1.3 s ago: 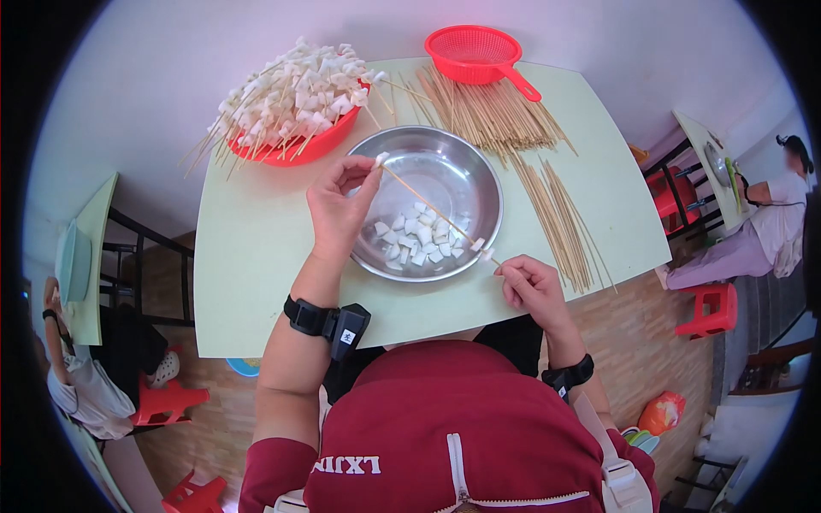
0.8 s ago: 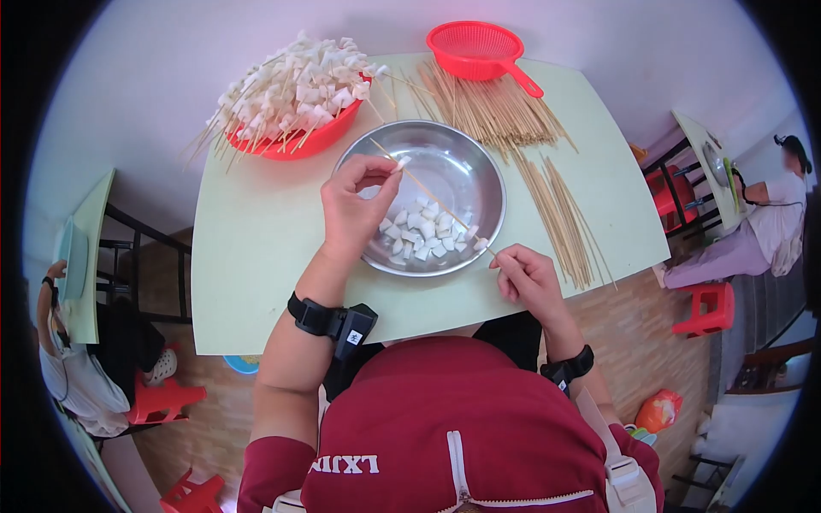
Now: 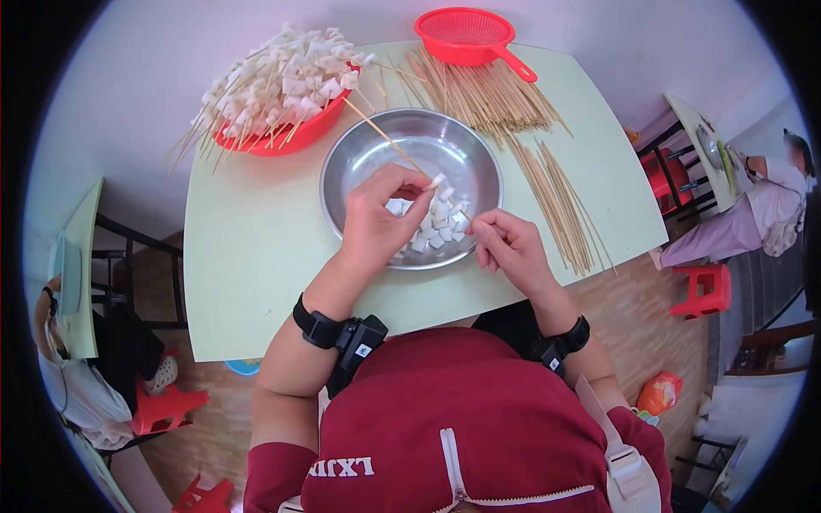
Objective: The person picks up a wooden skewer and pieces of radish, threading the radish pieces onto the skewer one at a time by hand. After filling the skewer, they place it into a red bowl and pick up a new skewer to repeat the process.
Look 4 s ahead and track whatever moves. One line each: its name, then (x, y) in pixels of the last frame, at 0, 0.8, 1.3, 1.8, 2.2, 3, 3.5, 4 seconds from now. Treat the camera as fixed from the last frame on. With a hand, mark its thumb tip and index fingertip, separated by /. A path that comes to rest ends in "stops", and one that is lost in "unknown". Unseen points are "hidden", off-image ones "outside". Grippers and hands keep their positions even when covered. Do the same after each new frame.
wooden skewer with radish pieces: (410, 162) (479, 180) (461, 198) (452, 206) (450, 206) (447, 205) (448, 205) (432, 186)
white radish piece: (437, 181) (496, 201) (486, 221) (483, 230) (479, 229) (475, 229) (470, 223) (461, 209)
white radish piece: hidden (398, 199) (403, 177) (384, 153) (383, 153) (385, 153) (394, 157) (393, 153)
left hand: (428, 193)/(428, 183) (406, 208)/(407, 190) (394, 179)/(396, 165) (382, 163)/(377, 154) (383, 163)/(377, 155) (384, 162)/(379, 154) (389, 169)/(386, 159) (388, 167)/(384, 158)
right hand: (478, 225)/(468, 234) (530, 240)/(520, 247) (524, 256)/(518, 262) (521, 261)/(516, 268) (520, 259)/(512, 268) (514, 263)/(505, 274) (510, 253)/(503, 269) (503, 242)/(495, 255)

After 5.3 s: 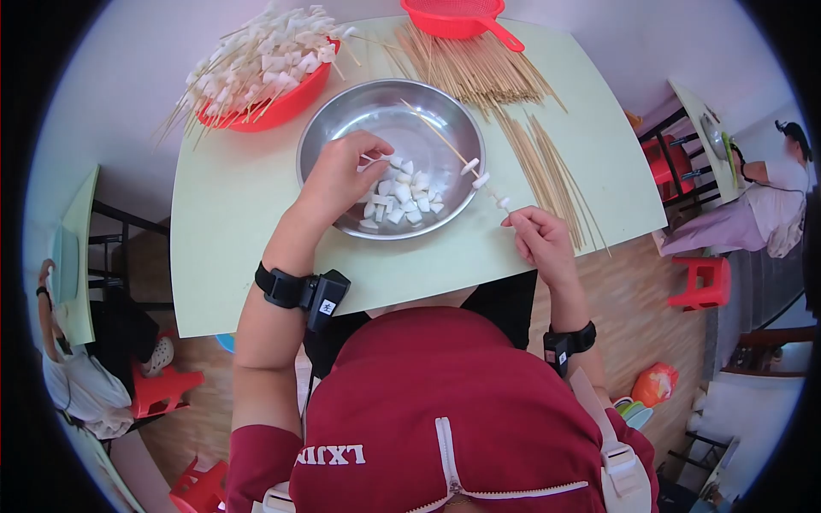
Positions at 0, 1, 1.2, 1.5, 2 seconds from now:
wooden skewer with radish pieces: (459, 156) (456, 155) (449, 116) (432, 102) (429, 105)
white radish piece: (481, 181) (492, 195) (493, 168) (481, 159) (483, 169)
white radish piece: (470, 167) (479, 180) (478, 149) (463, 136) (463, 144)
white radish piece: (389, 159) (373, 85) (347, 17) hidden hidden
left hand: (384, 162)/(388, 151) (370, 98)/(365, 81) (346, 37)/(339, 17) unknown
right hand: (516, 216)/(505, 227) (527, 231)/(515, 240) (533, 215)/(518, 225) (525, 214)/(512, 223) (530, 230)/(513, 239)

